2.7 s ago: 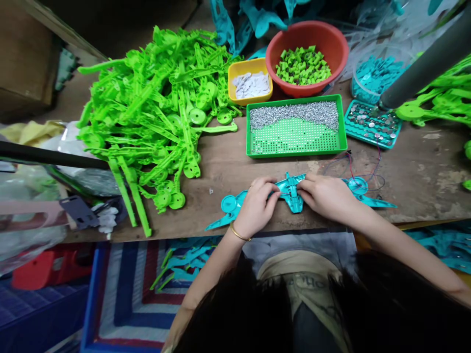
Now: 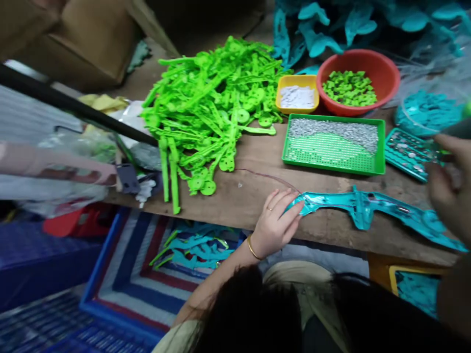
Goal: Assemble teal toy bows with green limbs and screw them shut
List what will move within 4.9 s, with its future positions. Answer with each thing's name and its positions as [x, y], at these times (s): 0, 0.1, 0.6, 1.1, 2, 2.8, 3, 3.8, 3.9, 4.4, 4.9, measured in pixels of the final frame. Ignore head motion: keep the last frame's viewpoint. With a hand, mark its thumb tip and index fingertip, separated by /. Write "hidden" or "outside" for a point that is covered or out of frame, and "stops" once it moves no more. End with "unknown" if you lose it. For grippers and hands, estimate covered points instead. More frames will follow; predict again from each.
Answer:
green plastic bow limb: hidden hidden hidden hidden hidden [251, 188] [263, 186] [273, 193] [273, 197] [269, 198] [267, 197]
thin red and black wire: [271, 177] [271, 177] [249, 170] [277, 187] [311, 178] [308, 188] [308, 189] [307, 186] [303, 193] [279, 197] [263, 196]
left hand: [298, 218]/[306, 205] [276, 210]/[281, 200] [228, 172]/[229, 169] [235, 148]/[235, 143] unknown
right hand: [420, 168]/[430, 136] [316, 176]/[311, 160] [257, 170]/[257, 171] [283, 193]/[286, 194] [287, 199]/[289, 199] [311, 195]/[311, 195] [310, 194]/[310, 195] [308, 192]/[308, 192] [305, 195]/[305, 195] [283, 200]/[287, 202] [268, 211]/[269, 211]

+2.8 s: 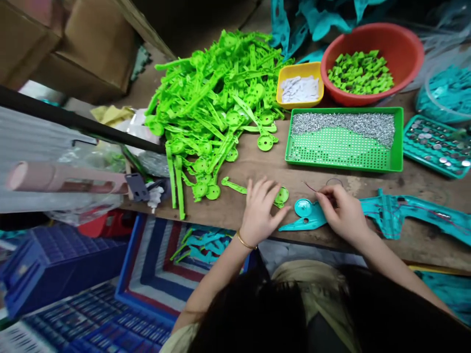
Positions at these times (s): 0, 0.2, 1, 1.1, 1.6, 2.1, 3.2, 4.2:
green plastic bow limb: [254, 192] [266, 191] [277, 197] [277, 201] [273, 202] [271, 200] [274, 202] [272, 209]
thin red and black wire: [315, 190] [315, 191] [313, 188] [310, 195] [283, 202] [267, 200] [272, 198] [274, 206]
left hand: [281, 203]/[278, 184] [298, 212]/[299, 187] [308, 218]/[304, 193] [302, 215]/[295, 193] [265, 205]/[269, 200] [255, 193]/[259, 193] [261, 199]/[264, 189] [269, 204]/[270, 203]
right hand: [318, 197]/[318, 197] [317, 197]/[317, 197] [315, 195]/[315, 194] [312, 198]/[312, 197] [287, 205]/[292, 205] [272, 216]/[274, 216] [282, 203]/[277, 204] [281, 210]/[285, 213]

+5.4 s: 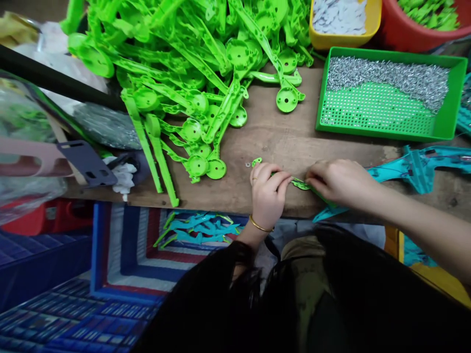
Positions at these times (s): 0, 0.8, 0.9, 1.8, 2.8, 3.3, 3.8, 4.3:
green plastic bow limb: [294, 181] [297, 180] [298, 181] [302, 182] [303, 183] [304, 183] [309, 182] [310, 180]
thin red and black wire: [299, 179] [301, 176] [301, 177] [312, 185] [324, 185] [334, 186] [357, 181] [363, 181]
left hand: [291, 177]/[292, 178] [294, 175]/[295, 175] [293, 174]/[295, 174] [290, 189]/[291, 180] [306, 204]/[316, 192] [307, 203]/[316, 193] [370, 205]/[359, 181] [367, 204]/[361, 182]
right hand: [309, 180]/[312, 183] [309, 179]/[311, 183] [307, 183]/[311, 183] [321, 197]/[317, 195] [340, 182]/[342, 187] [357, 182]/[360, 185] [361, 181]/[359, 183] [370, 178]/[370, 180]

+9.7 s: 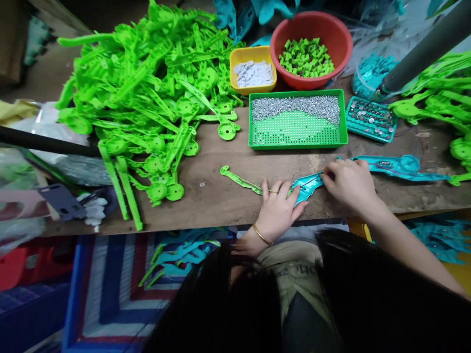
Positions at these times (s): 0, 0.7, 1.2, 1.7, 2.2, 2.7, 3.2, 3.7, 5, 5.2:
teal toy bow body: [356, 169] [334, 170] stops
green plastic bow limb: [257, 190] [258, 191] [256, 188] [253, 186] [247, 188] [250, 193] [249, 194] [249, 194] [242, 195] [245, 195]
thin red and black wire: [309, 181] [263, 192] [261, 190] [257, 188] [256, 189] [255, 190] [252, 190] [251, 190] [244, 194] [247, 194]
left hand: [306, 203]/[301, 189] [259, 196]/[260, 194] [257, 194]/[260, 192] [253, 194]/[255, 191] [254, 194]/[256, 194] [252, 196]/[253, 189] [244, 196]/[250, 191] [242, 196]/[250, 194] [240, 197]/[243, 197] [242, 196]/[243, 195]
right hand: [325, 173]/[327, 178] [268, 198]/[267, 193] [263, 191]/[268, 193] [260, 190]/[263, 191] [260, 191]/[263, 192] [259, 192]/[262, 194] [257, 194]/[260, 197] [256, 191]/[261, 195] [247, 199]/[251, 200] [250, 199]/[253, 197]

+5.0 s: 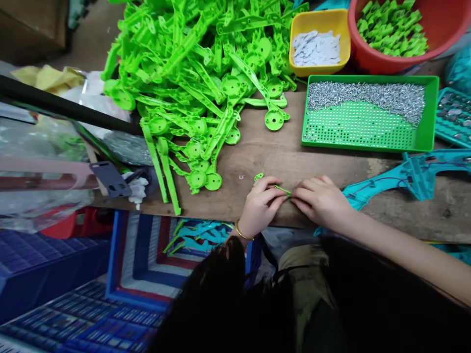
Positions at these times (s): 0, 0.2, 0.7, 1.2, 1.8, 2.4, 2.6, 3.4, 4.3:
thin red and black wire: [288, 192] [291, 192] [288, 191] [284, 190] [296, 190] [295, 187] stops
left hand: [285, 195]/[287, 195] [286, 193]/[288, 193] [288, 193]/[284, 193] [276, 190]/[277, 188] [285, 186]/[286, 188] [284, 182]/[284, 182] [284, 182]/[285, 181] [284, 194]/[296, 191] [292, 185]/[293, 186]
right hand: [293, 199]/[294, 199] [294, 198]/[295, 195] [292, 194]/[293, 194] [292, 194]/[294, 194] [305, 196]/[304, 196] [308, 197]/[307, 197] [306, 192]/[305, 191] [302, 189]/[300, 191] [302, 189]/[302, 193]

